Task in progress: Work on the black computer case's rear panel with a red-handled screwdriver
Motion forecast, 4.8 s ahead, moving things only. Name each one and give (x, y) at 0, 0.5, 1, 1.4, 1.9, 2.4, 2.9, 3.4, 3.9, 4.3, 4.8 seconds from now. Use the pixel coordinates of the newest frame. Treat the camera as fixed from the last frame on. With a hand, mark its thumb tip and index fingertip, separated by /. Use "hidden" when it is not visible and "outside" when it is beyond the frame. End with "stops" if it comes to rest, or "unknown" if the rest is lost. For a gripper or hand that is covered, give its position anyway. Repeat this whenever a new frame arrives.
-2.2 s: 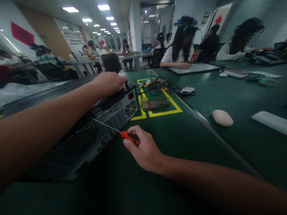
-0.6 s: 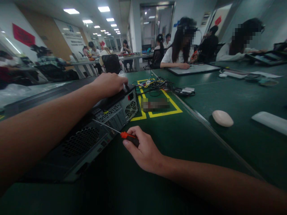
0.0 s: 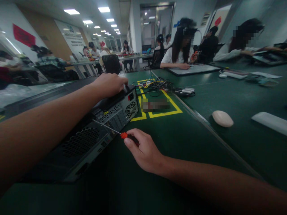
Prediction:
right hand: (125, 139)/(124, 139) (125, 142)/(127, 137) (125, 141)/(126, 137) (125, 141)/(125, 138) (125, 139)/(124, 140) (125, 143)/(126, 138) (124, 142)/(126, 138) (124, 141)/(124, 138) (123, 145)/(125, 137) (125, 142)/(126, 138) (124, 142)/(126, 138)

